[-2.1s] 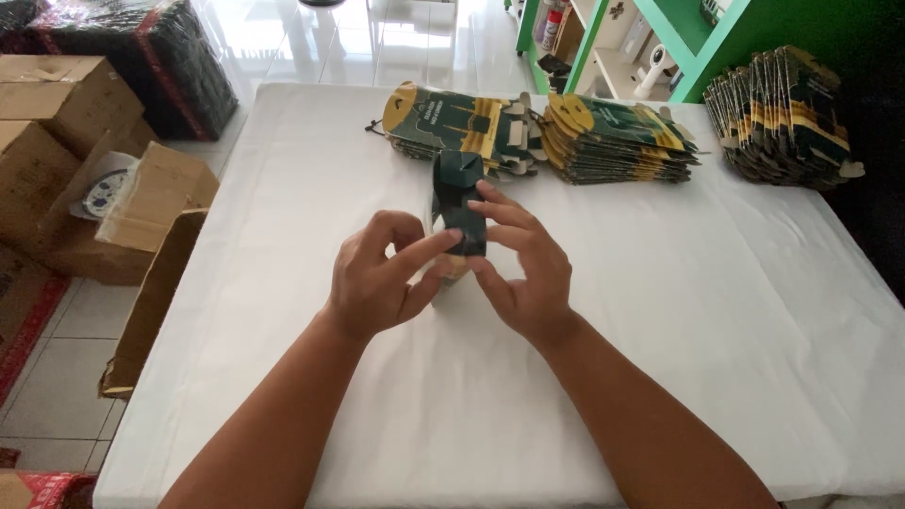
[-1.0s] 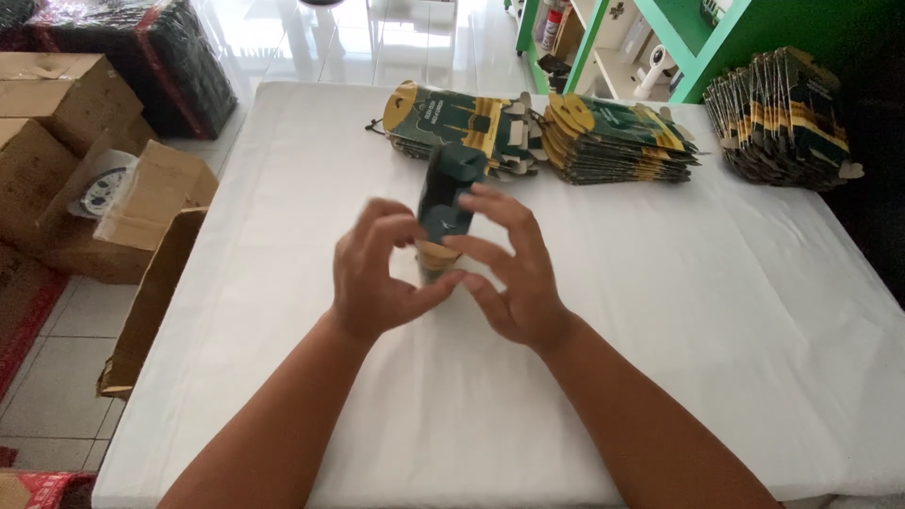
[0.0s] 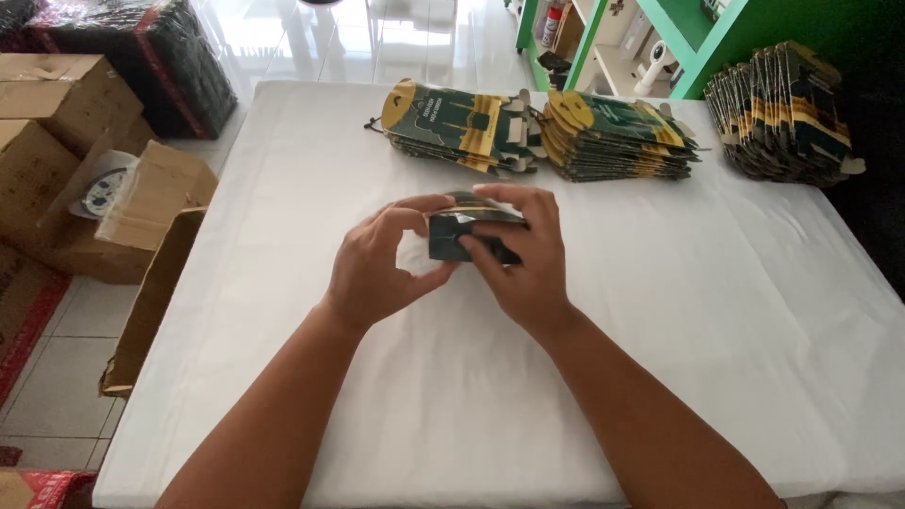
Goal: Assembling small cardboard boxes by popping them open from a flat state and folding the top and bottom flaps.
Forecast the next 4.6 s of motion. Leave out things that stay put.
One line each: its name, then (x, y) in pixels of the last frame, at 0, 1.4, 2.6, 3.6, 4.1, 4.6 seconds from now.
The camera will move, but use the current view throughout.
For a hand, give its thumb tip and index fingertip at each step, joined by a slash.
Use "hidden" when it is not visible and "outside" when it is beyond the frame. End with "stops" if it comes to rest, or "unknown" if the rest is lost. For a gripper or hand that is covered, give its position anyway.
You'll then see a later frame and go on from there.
green and yellow cardboard gift box: (471, 230) (450, 231) (450, 230) (445, 205) stops
left hand: (456, 258)/(432, 233) (456, 260)/(453, 216) (457, 264)/(455, 248) (432, 230)/(420, 208) (436, 234)/(414, 215) (473, 306)/(428, 183)
right hand: (457, 235)/(472, 235) (481, 236)/(464, 207) (452, 244)/(457, 225) (479, 227)/(484, 202) (477, 227)/(485, 206) (452, 268)/(481, 207)

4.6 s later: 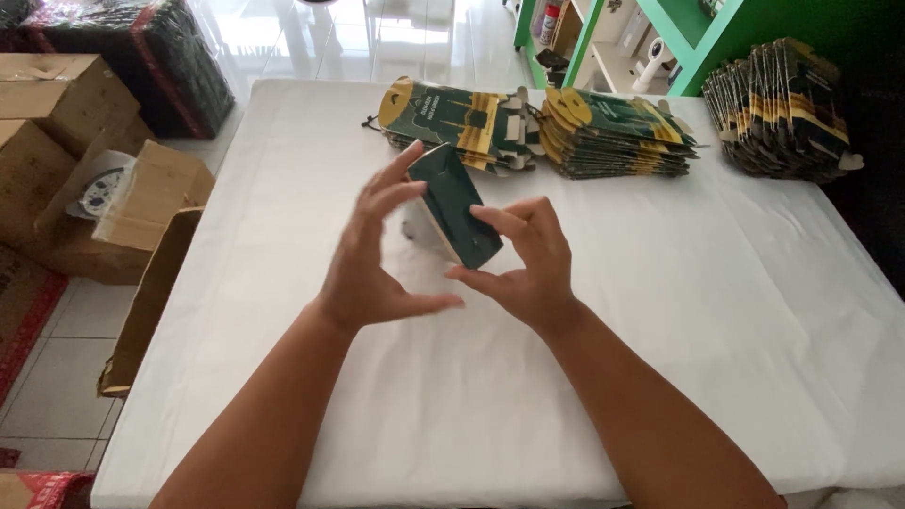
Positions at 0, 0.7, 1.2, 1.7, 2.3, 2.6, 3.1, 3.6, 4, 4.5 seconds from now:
green and yellow cardboard gift box: (447, 208) (460, 229) (457, 220) (457, 221) (445, 228) (455, 228) (451, 232) (456, 231) (448, 187) (463, 152)
left hand: (472, 305)/(426, 182) (474, 285)/(462, 246) (466, 275)/(447, 247) (469, 275)/(446, 244) (433, 245)/(415, 174) (449, 255)/(429, 202) (463, 260)/(440, 210) (474, 275)/(446, 210) (426, 221)/(404, 187) (436, 213)/(392, 188)
right hand: (450, 267)/(479, 205) (501, 293)/(473, 195) (459, 251)/(494, 252) (465, 237)/(492, 241) (463, 253)/(483, 207) (474, 253)/(486, 181) (460, 256)/(466, 209) (465, 255)/(473, 211) (475, 232)/(518, 165) (501, 192)/(476, 198)

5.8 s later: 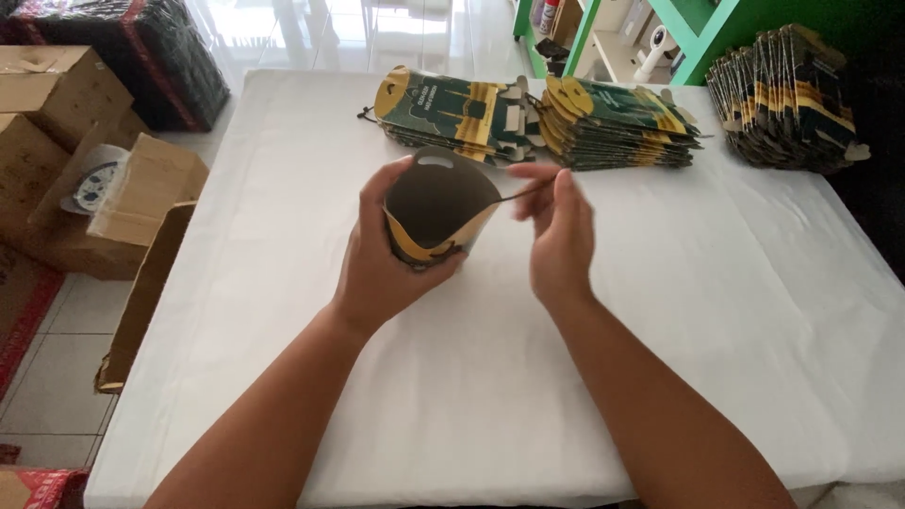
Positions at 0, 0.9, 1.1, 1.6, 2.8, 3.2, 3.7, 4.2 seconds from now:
green and yellow cardboard gift box: (438, 212) (453, 220) (442, 214) (444, 219) (444, 228) (446, 225) (444, 233) (448, 237)
left hand: (461, 258)/(396, 159) (475, 268)/(425, 172) (478, 266)/(412, 167) (445, 236)/(427, 183) (425, 226)/(416, 203) (423, 222)/(382, 147) (425, 215)/(430, 208) (445, 228)/(443, 219)
right hand: (570, 176)/(515, 172) (511, 301)/(514, 204) (476, 236)/(482, 209) (484, 218)/(488, 182) (472, 228)/(485, 185) (472, 223)/(515, 151) (463, 221)/(480, 195) (466, 227)/(469, 193)

